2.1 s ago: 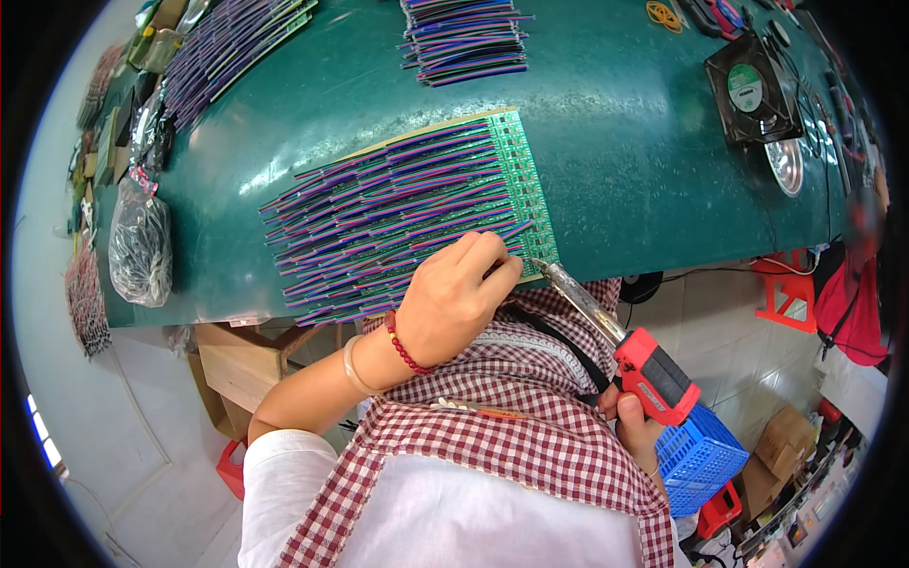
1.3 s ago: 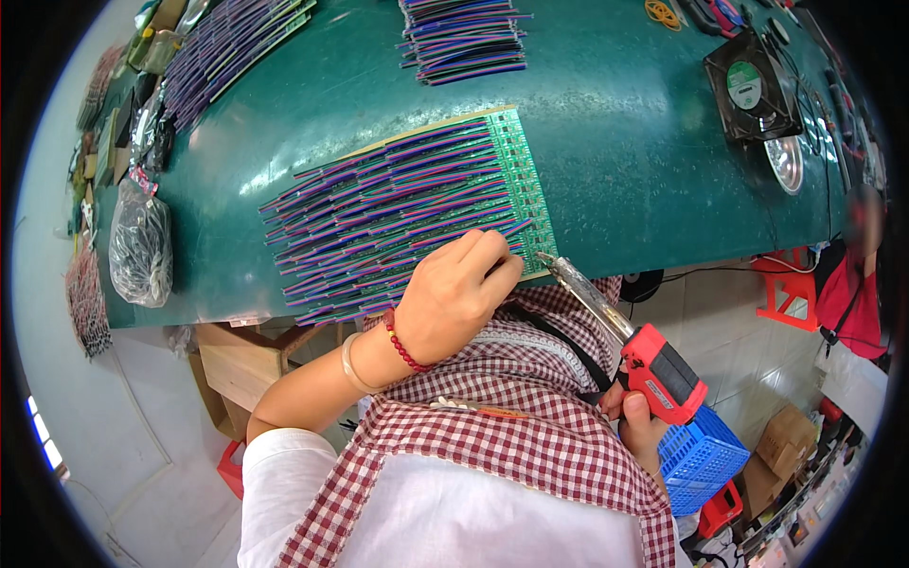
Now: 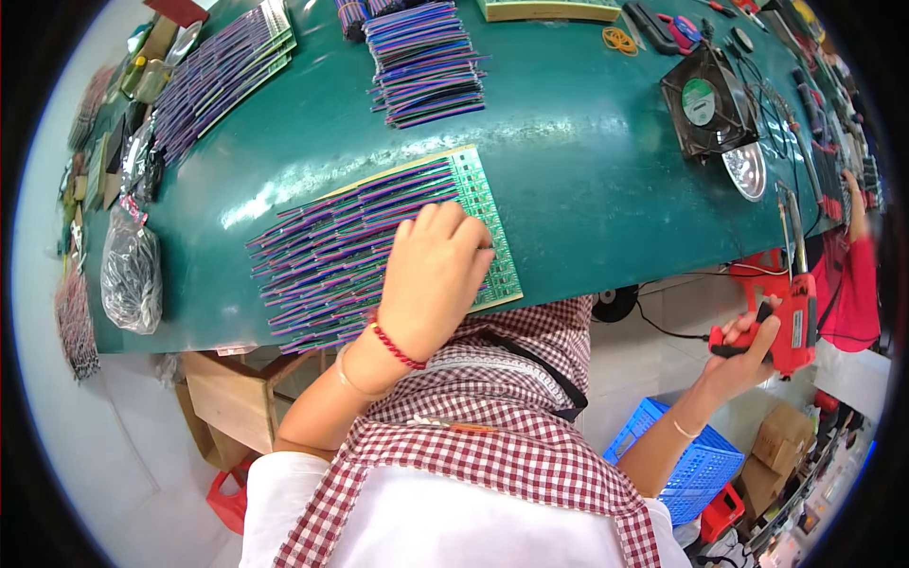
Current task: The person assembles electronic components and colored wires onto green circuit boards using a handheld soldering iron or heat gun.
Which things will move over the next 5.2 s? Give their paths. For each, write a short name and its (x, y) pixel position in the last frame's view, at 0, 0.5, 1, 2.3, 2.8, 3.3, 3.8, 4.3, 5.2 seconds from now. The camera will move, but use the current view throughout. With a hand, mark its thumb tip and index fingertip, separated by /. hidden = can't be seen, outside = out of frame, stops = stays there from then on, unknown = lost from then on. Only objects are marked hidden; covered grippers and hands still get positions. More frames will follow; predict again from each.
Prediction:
red soldering gun: (793, 312) (736, 339) (624, 369) (609, 382) (605, 383) (625, 376) (636, 367) (609, 383) (621, 383)
left hand: (479, 253)/(475, 247) (467, 258)/(466, 252) (469, 310)/(478, 300) (469, 315)/(484, 300) (470, 317)/(483, 302) (473, 324)/(484, 304) (463, 319)/(470, 301) (468, 325)/(484, 305) (470, 331)/(485, 306)
right hand: (773, 316)/(774, 296) (714, 364)/(710, 327) (612, 410)/(606, 375) (587, 416)/(584, 409) (584, 418)/(583, 410) (608, 414)/(594, 397) (621, 407)/(611, 378) (590, 419)/(585, 416) (601, 421)/(594, 393)

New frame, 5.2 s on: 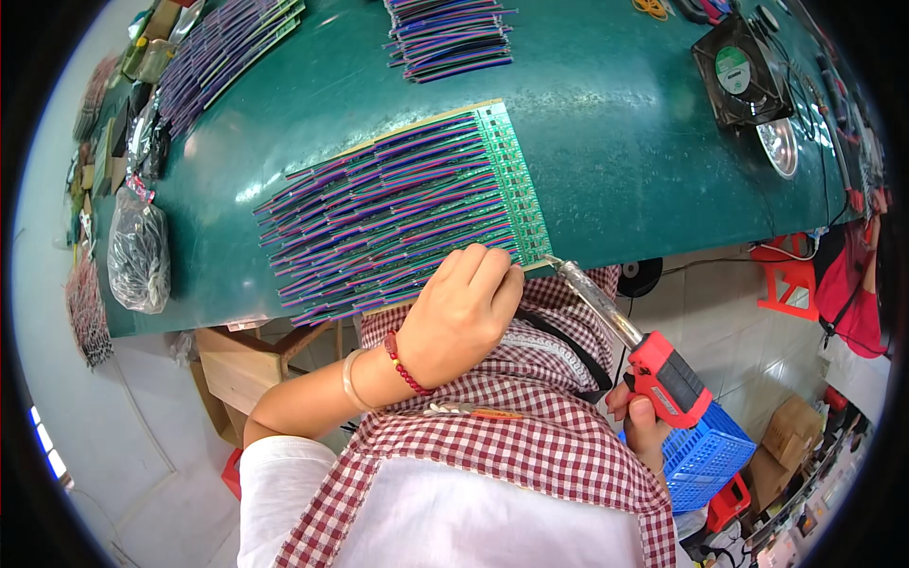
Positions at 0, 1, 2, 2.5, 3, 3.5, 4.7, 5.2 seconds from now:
red soldering gun: (653, 362) (670, 351) (713, 306) (757, 297) (784, 328) (677, 216) (675, 209) (624, 203)
circuit board covered with wires: (405, 210) (408, 209) (201, 30) (222, 46) stops
green circuit board panel: hidden hidden outside outside outside (511, 199) (510, 193) (499, 189)
small bunch of colored wires: hidden hidden hidden hidden hidden (445, 55) (340, 245) (340, 245)
multicolored ribbon wire: hidden hidden hidden hidden hidden hidden (332, 150) (383, 162)
left hand: (498, 300)/(515, 273) (493, 304)/(512, 268) (228, 38)/(233, 1) outside (581, 45)/outside (483, 76)/(488, 34) (357, 193)/(351, 179) (369, 170)/(373, 159)
right hand: (632, 402)/(624, 371) (653, 391)/(641, 354) (702, 342)/(690, 311) (742, 328)/(726, 299) (769, 348)/(757, 302) (667, 246)/(640, 210) (660, 235)/(634, 198) (627, 257)/(605, 230)

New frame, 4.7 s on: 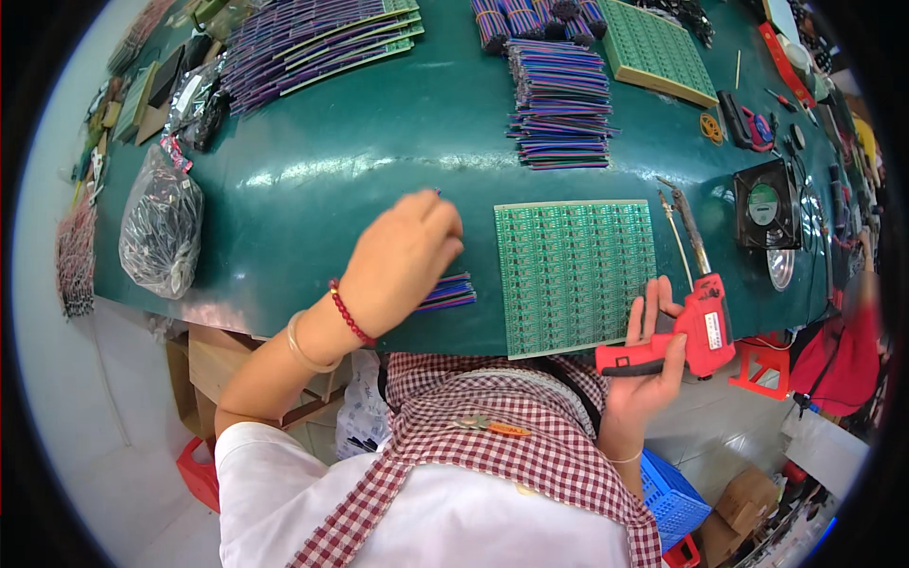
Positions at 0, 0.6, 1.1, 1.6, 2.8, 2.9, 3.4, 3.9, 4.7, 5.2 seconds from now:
red soldering gun: (702, 314) (674, 308) (773, 356) (839, 395) (617, 311) (612, 310) (615, 314) (610, 315) (621, 318) (612, 313)
multicolored ribbon wire: (436, 196) (483, 222) (462, 219) (456, 217) (462, 222) stops
left hand: (451, 245)/(449, 230) (465, 225)/(476, 218) (459, 231)/(482, 221) (460, 228)/(487, 218) (474, 234)/(490, 223) stops
right hand: (688, 332)/(673, 299) (673, 349)/(652, 323) unknown

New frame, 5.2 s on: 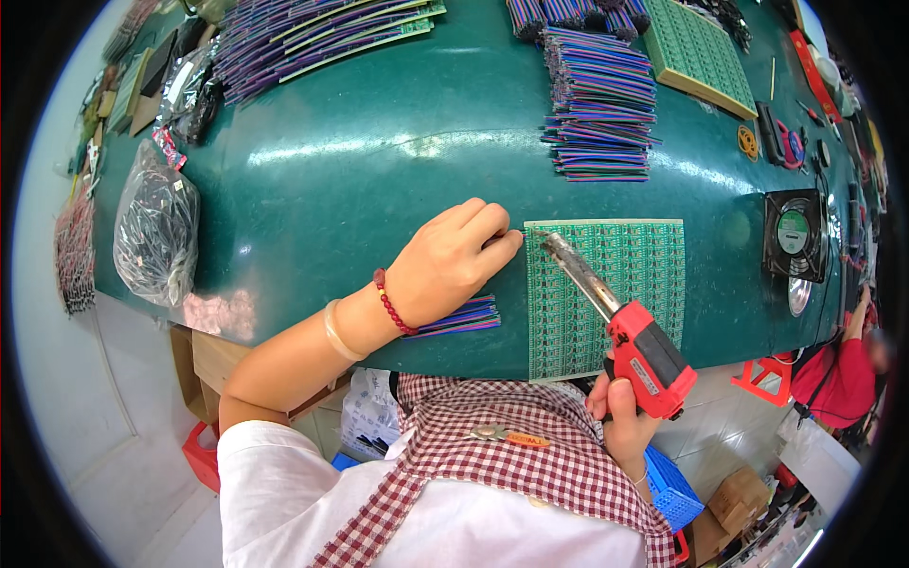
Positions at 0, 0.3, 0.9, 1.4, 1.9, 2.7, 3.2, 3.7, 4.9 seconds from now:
red soldering gun: (635, 338) (642, 339) (657, 348) (658, 348) (633, 341) (632, 345) (629, 348) (636, 354) (642, 361)
multicolored ribbon wire: (491, 239) (492, 239) (515, 234) stops
multicolored ribbon wire: hidden hidden hidden (521, 251) (491, 247) (490, 249) (492, 248) (497, 249) (518, 243)
left hand: (497, 252)/(513, 239) (497, 253)/(514, 237) (472, 280)/(472, 269) (504, 258)/(509, 250) (495, 258)/(512, 248) (498, 257)/(513, 249) (498, 257)/(513, 250) (502, 261)/(514, 251) (494, 271)/(511, 261)
right hand: (613, 381)/(611, 351) (621, 383)/(618, 351) (635, 392)/(632, 358) (640, 392)/(634, 358) (613, 387)/(609, 360) (609, 391)/(604, 374) (607, 394)/(607, 367) (610, 398)/(609, 369) (620, 405)/(620, 369)

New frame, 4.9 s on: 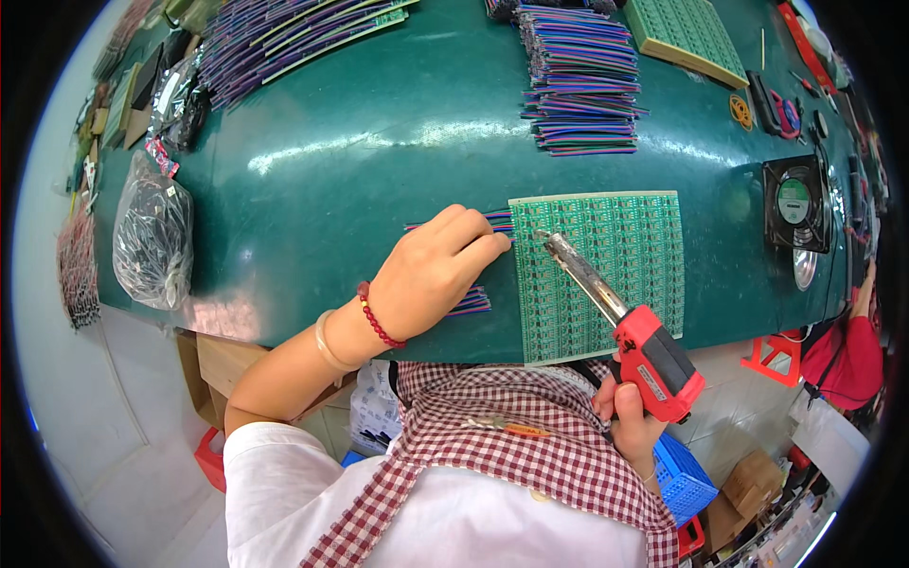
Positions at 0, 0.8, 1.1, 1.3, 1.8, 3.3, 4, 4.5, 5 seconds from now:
multicolored ribbon wire: (500, 233) (480, 240) (481, 241) (481, 241) (480, 242) (505, 235) stops
right hand: (620, 388)/(620, 350) (606, 384)/(604, 359) (606, 385)/(605, 359) (607, 388)/(605, 359) (607, 389)/(607, 359) (625, 399)/(625, 359) (617, 398)/(617, 361) (618, 397)/(618, 359) (609, 395)/(610, 360)

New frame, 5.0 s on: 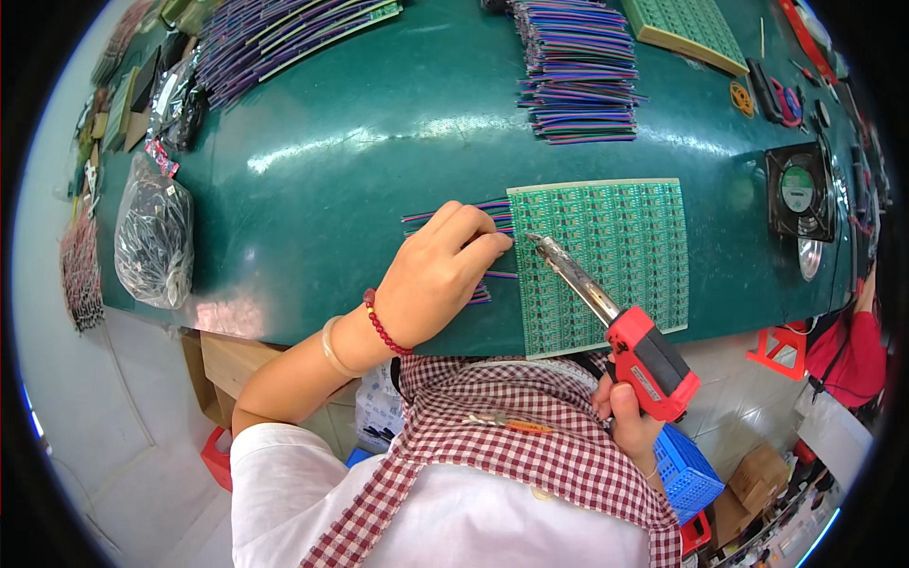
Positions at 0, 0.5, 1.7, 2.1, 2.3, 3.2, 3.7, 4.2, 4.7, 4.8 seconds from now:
red soldering gun: (636, 339) (629, 339) (636, 347) (636, 349) (630, 348) (653, 355) (635, 355) stops
multicolored ribbon wire: (498, 234) (484, 241) hidden (482, 240) (481, 241) (505, 236) stops
multicolored ribbon wire: (496, 274) (496, 274) (496, 274) (496, 274) (496, 274) (484, 263) (478, 257) stops
right hand: (613, 388)/(614, 352) (601, 389)/(598, 377) (605, 394)/(600, 391) (612, 395)/(605, 370) (609, 393)/(603, 370) (630, 402)/(629, 360) (613, 400)/(611, 366) (607, 399)/(599, 392) (608, 400)/(602, 390) (603, 399)/(598, 398)

